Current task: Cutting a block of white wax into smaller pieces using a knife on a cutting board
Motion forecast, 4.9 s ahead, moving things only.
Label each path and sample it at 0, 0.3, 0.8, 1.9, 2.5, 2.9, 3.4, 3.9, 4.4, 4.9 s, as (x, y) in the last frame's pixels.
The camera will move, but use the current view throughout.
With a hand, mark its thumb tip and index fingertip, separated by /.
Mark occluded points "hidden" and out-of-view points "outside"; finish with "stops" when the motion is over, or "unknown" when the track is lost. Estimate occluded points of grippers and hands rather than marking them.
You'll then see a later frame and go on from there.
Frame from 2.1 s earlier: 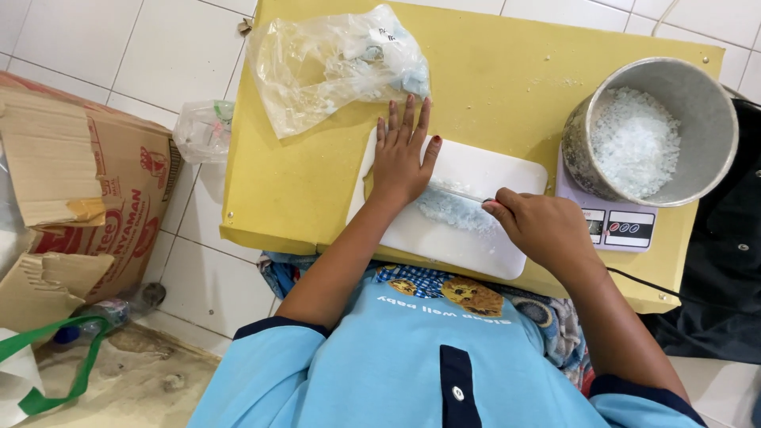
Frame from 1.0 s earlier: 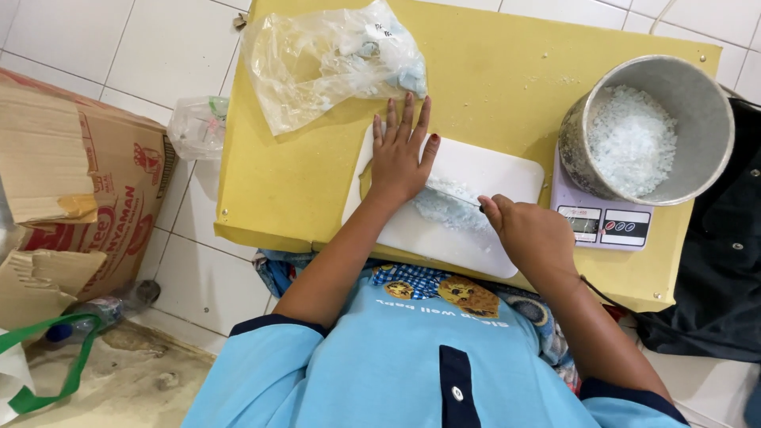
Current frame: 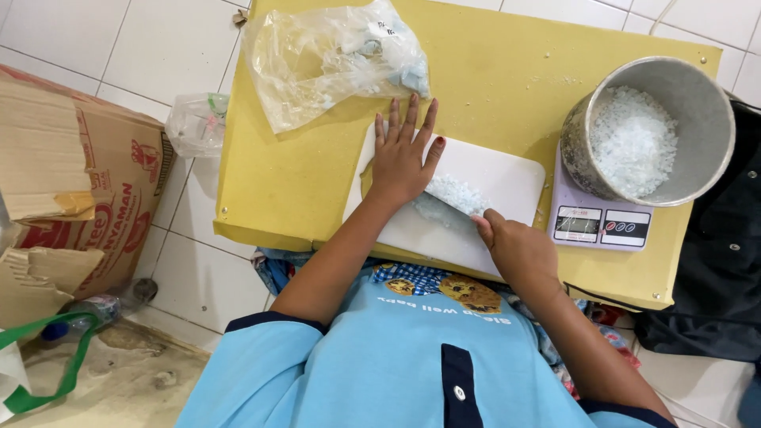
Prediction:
kitchen knife with red and black handle: (465, 215) (464, 208) (457, 210) (464, 203) (464, 209) (463, 212) (457, 230) (470, 215) (465, 209) (468, 202)
left hand: (444, 140)/(436, 102) (434, 136)/(426, 95) (425, 145)/(414, 106) (426, 143)/(412, 105) (427, 144)/(414, 106) (427, 145)/(415, 107) (419, 157)/(411, 115) (438, 146)/(430, 100) (435, 145)/(426, 104) (447, 134)/(437, 91)
right hand: (477, 223)/(493, 232) (480, 215)/(500, 227) (471, 216)/(488, 225) (489, 194)/(496, 209) (488, 201)/(493, 213) (486, 205)/(491, 215) (475, 247)/(486, 239) (484, 230)/(499, 227) (479, 224)/(492, 224) (479, 214)/(496, 220)

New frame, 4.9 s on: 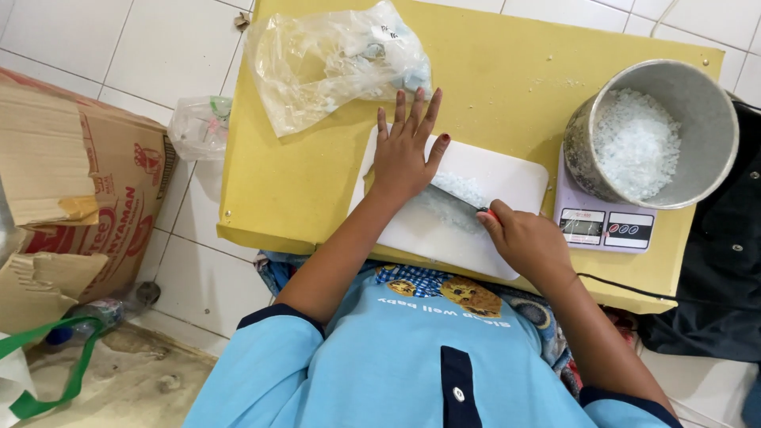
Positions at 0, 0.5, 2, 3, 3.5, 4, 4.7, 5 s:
kitchen knife with red and black handle: (471, 206) (471, 199) (470, 189) (470, 180) (465, 194) (482, 182) (473, 193) (470, 193)
left hand: (449, 137)/(439, 94) (472, 123)/(468, 77) (455, 117)/(446, 72) (439, 112)/(430, 75) (445, 120)/(436, 81) (459, 119)/(454, 80) (443, 149)/(433, 111) (441, 147)/(429, 109)
right hand: (482, 217)/(499, 223) (484, 214)/(499, 223) (478, 204)/(501, 205) (476, 196)/(500, 193) (466, 210)/(493, 212) (488, 194)/(511, 197) (489, 202)/(498, 195) (488, 201)/(493, 193)

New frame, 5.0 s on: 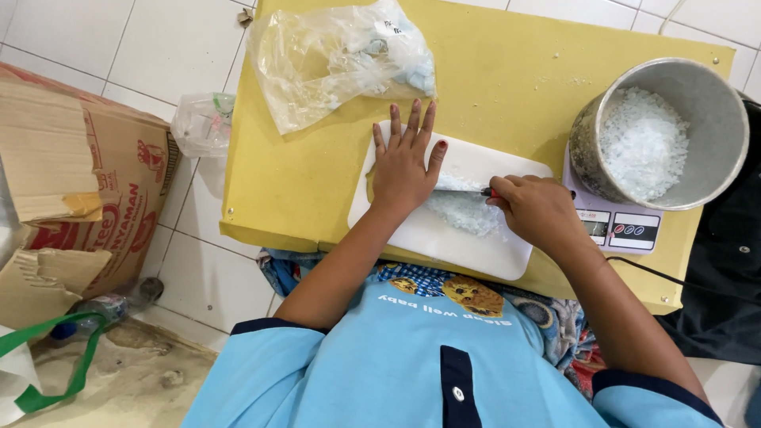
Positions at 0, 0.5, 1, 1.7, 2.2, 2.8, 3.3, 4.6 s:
kitchen knife with red and black handle: (474, 191) (474, 184) (472, 178) (467, 162) (477, 190) (477, 197) (477, 203) (492, 213)
left hand: (446, 145)/(434, 106) (443, 141)/(431, 104) (430, 139)/(423, 99) (427, 135)/(420, 97) (444, 159)/(437, 118) (447, 152)/(439, 109) (449, 164)/(443, 123) (465, 157)/(459, 125)
right hand: (492, 200)/(497, 191) (493, 191)/(498, 185) (492, 183)/(492, 175) (483, 169)/(489, 162) (488, 195)/(505, 193) (490, 187)/(508, 207) (493, 210)/(502, 203) (500, 224)/(518, 235)

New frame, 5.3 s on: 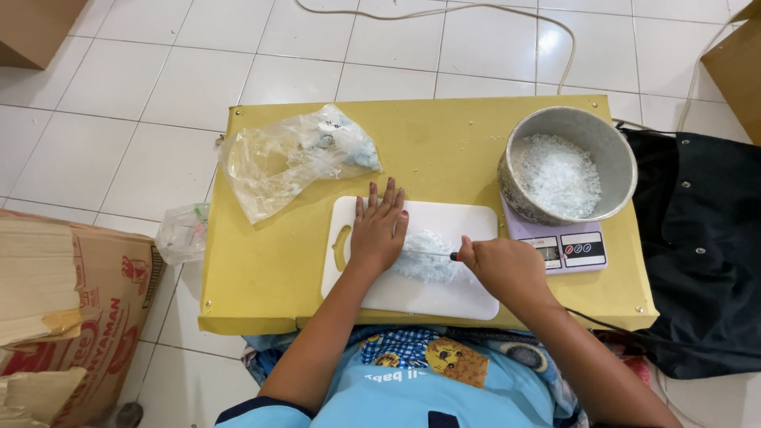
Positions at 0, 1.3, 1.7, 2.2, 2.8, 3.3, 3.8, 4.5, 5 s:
right hand: (466, 241)/(480, 267) (469, 250)/(479, 278) (462, 238)/(478, 264) (464, 249)/(480, 277) (459, 248)/(472, 276) (453, 271)/(469, 271) (448, 274)/(467, 275) (450, 273)/(461, 268) (445, 267)/(457, 263)

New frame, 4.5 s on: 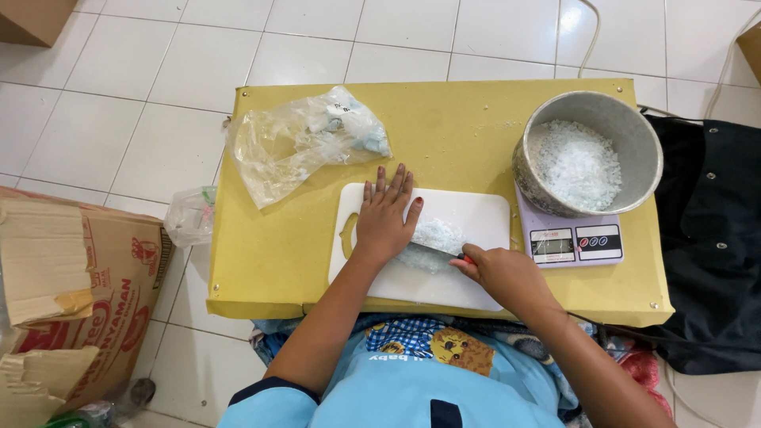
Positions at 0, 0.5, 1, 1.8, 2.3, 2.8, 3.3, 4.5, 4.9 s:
kitchen knife with red and black handle: (451, 254) (452, 251) (451, 252) (451, 245) (452, 236) (451, 244) (451, 245) (453, 284) (457, 246)
left hand: (422, 202)/(410, 176) (421, 201)/(410, 176) (421, 201)/(410, 176) (421, 197)/(411, 173) (417, 196)/(408, 174) (418, 198)/(408, 175) (417, 204)/(408, 177) (408, 234)/(413, 197) (418, 204)/(414, 165)
right hand: (459, 263)/(471, 259) (455, 257)/(468, 253) (454, 259)/(469, 257) (463, 230)/(475, 249) (465, 220)/(477, 241) (466, 230)/(477, 249) (465, 233)/(474, 242) (477, 295)/(478, 283) (472, 258)/(482, 255)

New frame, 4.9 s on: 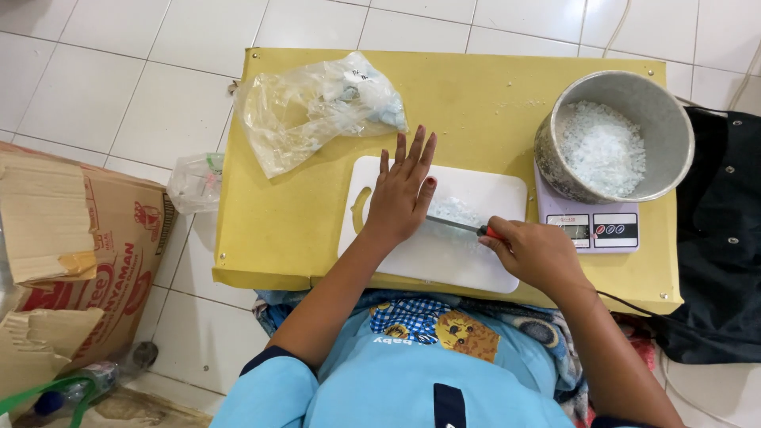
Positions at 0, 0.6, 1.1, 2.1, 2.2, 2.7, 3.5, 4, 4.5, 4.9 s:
kitchen knife with red and black handle: (471, 228) (469, 219) (468, 218) (468, 212) (467, 213) (465, 222) (467, 223) (464, 229) (462, 234) (461, 235)
left hand: (436, 182)/(435, 141) (431, 177)/(422, 143) (429, 171)/(420, 137) (429, 169)/(416, 134) (428, 168)/(416, 135) stops
right hand: (486, 241)/(497, 239) (487, 228)/(488, 219) (475, 226)/(490, 225) (482, 197)/(493, 219) (484, 200)/(495, 219) (482, 209)/(491, 231) (488, 210)/(494, 228) (488, 217)/(491, 239) (480, 226)/(490, 247) (476, 227)/(489, 248)

